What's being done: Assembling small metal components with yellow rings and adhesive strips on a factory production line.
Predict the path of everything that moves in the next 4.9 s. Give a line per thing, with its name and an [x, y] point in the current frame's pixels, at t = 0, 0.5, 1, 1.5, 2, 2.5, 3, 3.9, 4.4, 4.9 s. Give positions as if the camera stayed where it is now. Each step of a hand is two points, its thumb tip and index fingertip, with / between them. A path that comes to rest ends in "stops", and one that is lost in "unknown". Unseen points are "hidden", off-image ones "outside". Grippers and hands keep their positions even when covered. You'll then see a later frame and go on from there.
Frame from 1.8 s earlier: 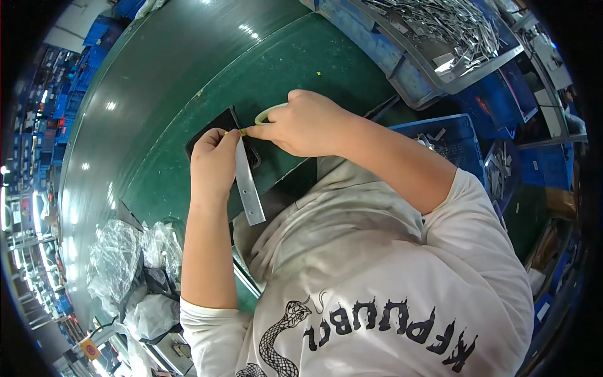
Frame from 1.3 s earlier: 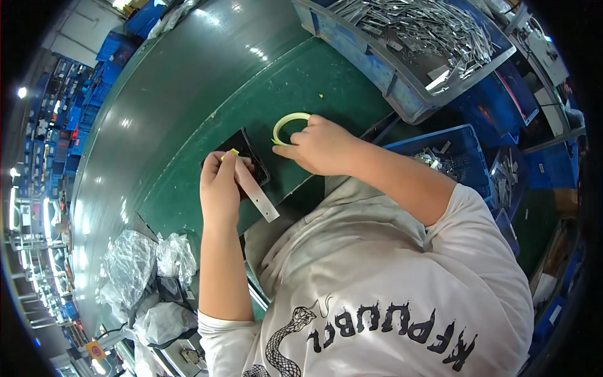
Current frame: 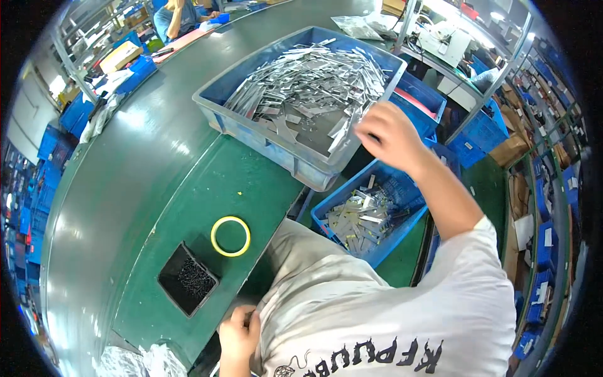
right hand: [361, 136]/[359, 129] [349, 151]/[338, 145] [346, 140]/[339, 140] [339, 162]/[333, 153] [334, 160]/[331, 154] [335, 162]/[329, 156] [338, 154]/[330, 145] [340, 119]/[335, 115] [343, 118]/[342, 114] [315, 92]/[319, 97]

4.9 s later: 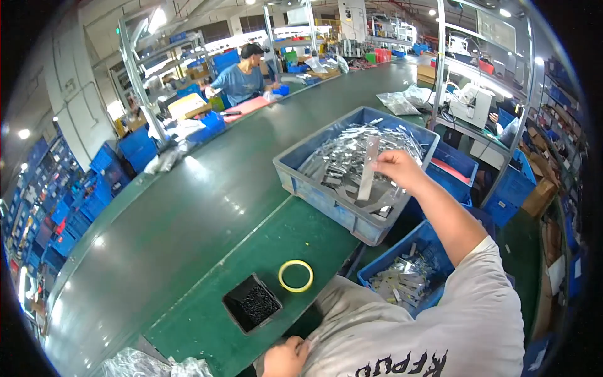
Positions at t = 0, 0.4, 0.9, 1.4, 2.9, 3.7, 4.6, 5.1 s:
yellow tape roll: [296, 276] [296, 276] [296, 276] [295, 272] [305, 318] [301, 323] [303, 321] [307, 316]
flat metal strip: [368, 168] [320, 299] [311, 356] [287, 336] [297, 336] [291, 338] [290, 350] [293, 349]
left hand: [309, 344]/[302, 344] [307, 341]/[298, 334] [310, 360]/[316, 361] [287, 337]/[286, 337] [303, 338]/[305, 336] [298, 333]/[303, 339] [291, 341]/[300, 340] [291, 337]/[297, 333]
right hand: [371, 166]/[374, 169] [324, 292]/[325, 297] [306, 342]/[310, 347] [304, 288]/[300, 279] [324, 323]/[321, 320] [321, 333]/[315, 327] [321, 333]/[307, 326] [325, 329]/[308, 325]

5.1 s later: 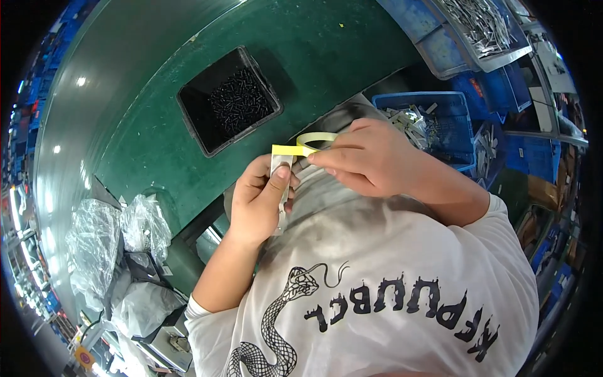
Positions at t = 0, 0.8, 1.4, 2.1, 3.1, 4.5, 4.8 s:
yellow tape roll: [318, 142] [313, 148] [312, 146] [320, 142] [269, 77] [278, 63] [313, 54]
flat metal strip: [280, 188] [282, 184] [288, 167] [280, 191] [251, 146] [236, 139] [224, 166]
left hand: [282, 169]/[290, 162] [295, 175]/[283, 157] [291, 176]/[277, 147] [271, 169]/[277, 147] [244, 77]/[252, 90] [230, 77]/[236, 88] [200, 94]/[206, 117]
right hand: [338, 171]/[315, 159] [330, 172]/[311, 160] [327, 176]/[310, 164] [338, 164]/[312, 146] [305, 85]/[275, 82] [294, 84]/[272, 80] [313, 101]/[292, 88]

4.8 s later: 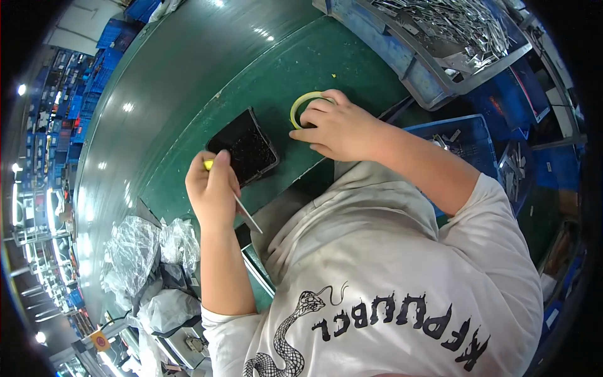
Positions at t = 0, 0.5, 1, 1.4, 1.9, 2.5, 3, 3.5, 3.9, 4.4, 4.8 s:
yellow tape roll: [309, 107] [316, 115] [316, 115] [316, 115] [316, 115] [316, 115] [316, 115] [318, 121] [307, 184] stops
flat metal strip: [238, 202] [335, 217] hidden hidden hidden hidden hidden hidden hidden hidden hidden
flat metal strip: hidden hidden hidden hidden [421, 22] [293, 215] [305, 216] [283, 200] [289, 197] stops
left hand: [219, 149]/[226, 165] [363, 215]/[361, 183] [280, 214]/[277, 216] [308, 220]/[302, 218] [301, 215]/[294, 214] [297, 220]/[291, 190] [288, 209]/[291, 186] [289, 202]/[293, 197] [292, 201]/[299, 195] [297, 205]/[297, 209] [296, 206]/[301, 200]
right hand: [316, 147]/[296, 138] [345, 221]/[334, 211] [487, 156]/[488, 127] [440, 72]/[438, 59] [437, 44]/[431, 35] [293, 226]/[296, 213] [303, 226]/[295, 206] [330, 148]/[327, 139] [329, 206]/[325, 197] [325, 211]/[322, 200] [324, 211]/[324, 199]

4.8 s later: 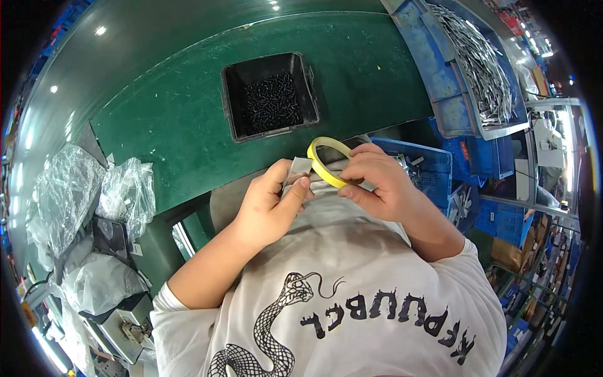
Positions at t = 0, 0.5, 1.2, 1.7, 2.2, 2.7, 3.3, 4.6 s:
yellow tape roll: [332, 163] [330, 166] [331, 171] [328, 168] [307, 179] [301, 179] [301, 176] [302, 183]
flat metal strip: [299, 172] [298, 175] [291, 176] [282, 174] [284, 195] [292, 186] [296, 189] [287, 189]
left hand: [303, 181]/[307, 176] [306, 181]/[306, 183] [305, 177]/[296, 189] [292, 167]/[293, 182] [293, 174]/[292, 191] [310, 190]/[303, 199] [315, 195]/[313, 199] [311, 195]/[305, 199]
right hand: [340, 194]/[344, 182] [340, 195]/[342, 182] [335, 205]/[334, 191] [340, 198]/[339, 185] [323, 215]/[309, 208] [327, 211]/[305, 207] [321, 203]/[308, 212] [318, 217]/[308, 220]

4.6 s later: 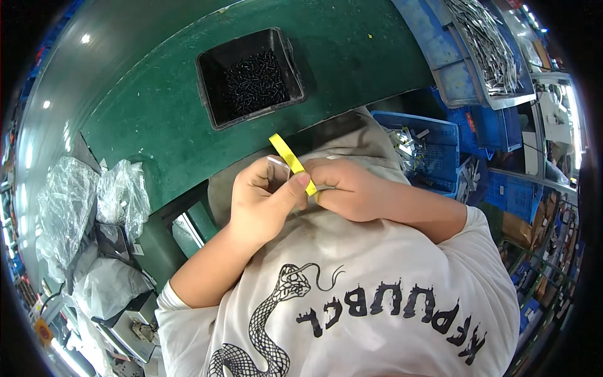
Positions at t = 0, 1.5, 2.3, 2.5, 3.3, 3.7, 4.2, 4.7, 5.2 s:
yellow tape roll: [294, 165] [324, 149] [326, 168] [328, 169] [339, 169] [338, 169] [338, 168] [335, 166] [328, 161]
flat metal strip: [278, 173] [304, 201] [276, 160] [294, 159] [304, 167] [304, 168] [303, 169] [297, 174] [292, 164]
left hand: [305, 178]/[299, 182] [306, 198]/[305, 184] [295, 160]/[286, 153] [295, 163]/[297, 164] [305, 178]/[300, 168] [305, 179]/[301, 168] [303, 179]/[299, 168] [308, 182]/[297, 158] [300, 171]/[291, 137]
right hand: [316, 200]/[305, 204] [327, 190]/[315, 169] [327, 172]/[324, 167] [323, 174]/[323, 170] [324, 172]/[326, 170] [323, 173]/[327, 170] [321, 172]/[325, 169] [318, 171]/[316, 160] [322, 169]/[313, 147]

